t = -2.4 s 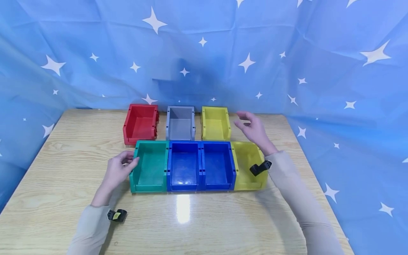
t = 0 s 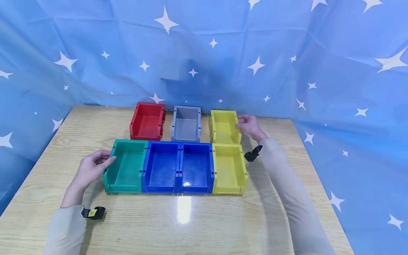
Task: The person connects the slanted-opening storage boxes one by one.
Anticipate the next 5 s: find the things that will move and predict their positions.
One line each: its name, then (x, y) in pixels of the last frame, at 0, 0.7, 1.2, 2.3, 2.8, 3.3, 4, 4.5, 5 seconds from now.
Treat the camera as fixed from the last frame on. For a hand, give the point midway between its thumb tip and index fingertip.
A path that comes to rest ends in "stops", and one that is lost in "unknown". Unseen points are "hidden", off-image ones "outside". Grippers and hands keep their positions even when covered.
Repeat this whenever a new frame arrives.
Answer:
yellow storage box: (226, 127) (249, 130) (267, 134) (270, 160) (266, 163) (265, 165) stops
right hand: (242, 121) (268, 123) (288, 127) (292, 151) (287, 153) (286, 155) (264, 139) (240, 147) (236, 151)

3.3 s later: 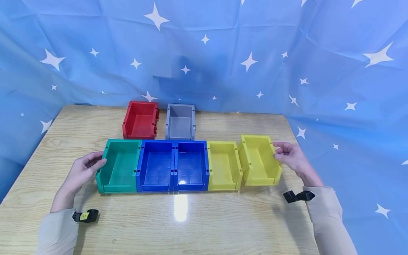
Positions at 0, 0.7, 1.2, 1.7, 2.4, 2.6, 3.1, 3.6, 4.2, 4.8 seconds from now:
right hand: (280, 150) (257, 135) (234, 144) (230, 148) (229, 149) unknown

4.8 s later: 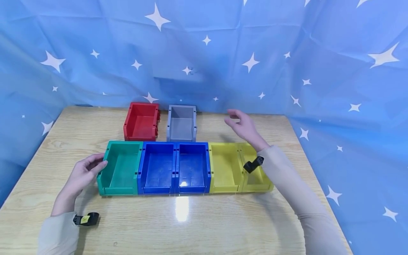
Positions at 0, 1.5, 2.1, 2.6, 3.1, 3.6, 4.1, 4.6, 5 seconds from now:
connected row of green, blue and yellow storage boxes: (175, 169) (175, 168) (175, 168) (175, 168) (175, 168) (175, 168) (163, 168) (157, 168) (156, 168)
yellow storage box: (256, 167) (256, 167) (256, 167) (256, 167) (256, 167) (257, 168) (247, 167) (241, 167) (241, 167)
gray storage box: (182, 123) (182, 123) (181, 124) (184, 125) (193, 122) (215, 119) (236, 125) (259, 136) (273, 146)
left hand: (110, 158) (110, 158) (110, 158) (110, 158) (110, 157) (109, 158) (95, 159) (89, 159) (88, 159)
right hand: (231, 115) (198, 114) (198, 114) (200, 116) (210, 110) (234, 107) (256, 114) (280, 124) (294, 135)

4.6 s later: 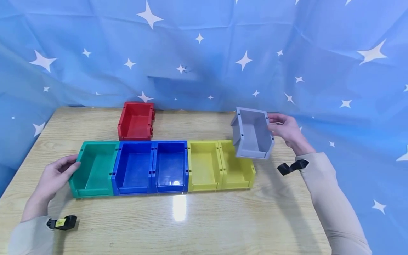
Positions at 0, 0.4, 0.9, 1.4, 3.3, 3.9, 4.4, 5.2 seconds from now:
gray storage box: (253, 133) (267, 144) (275, 154) (273, 158) (272, 159) (271, 160) stops
right hand: (274, 121) (288, 132) (295, 141) (292, 145) (244, 142) (242, 143) (241, 145) (240, 147)

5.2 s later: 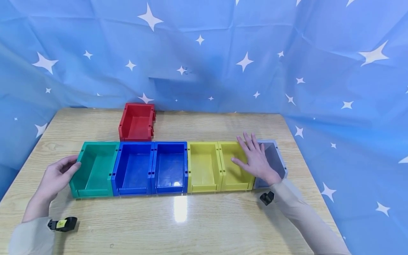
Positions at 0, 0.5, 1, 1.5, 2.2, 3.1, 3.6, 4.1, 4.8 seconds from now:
right hand: (240, 148) (240, 149) (240, 148) (244, 143) (215, 114) (175, 106) (160, 108) (156, 113) (155, 115)

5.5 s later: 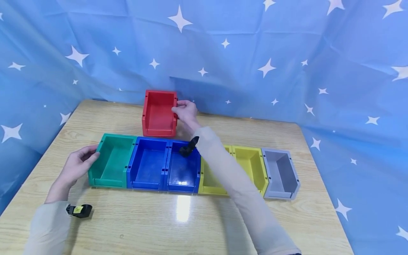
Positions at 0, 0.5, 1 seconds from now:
red storage box: (160, 114) (179, 110) (205, 112)
left hand: (103, 150) (102, 150) (95, 151)
right hand: (179, 105) (198, 102) (223, 104)

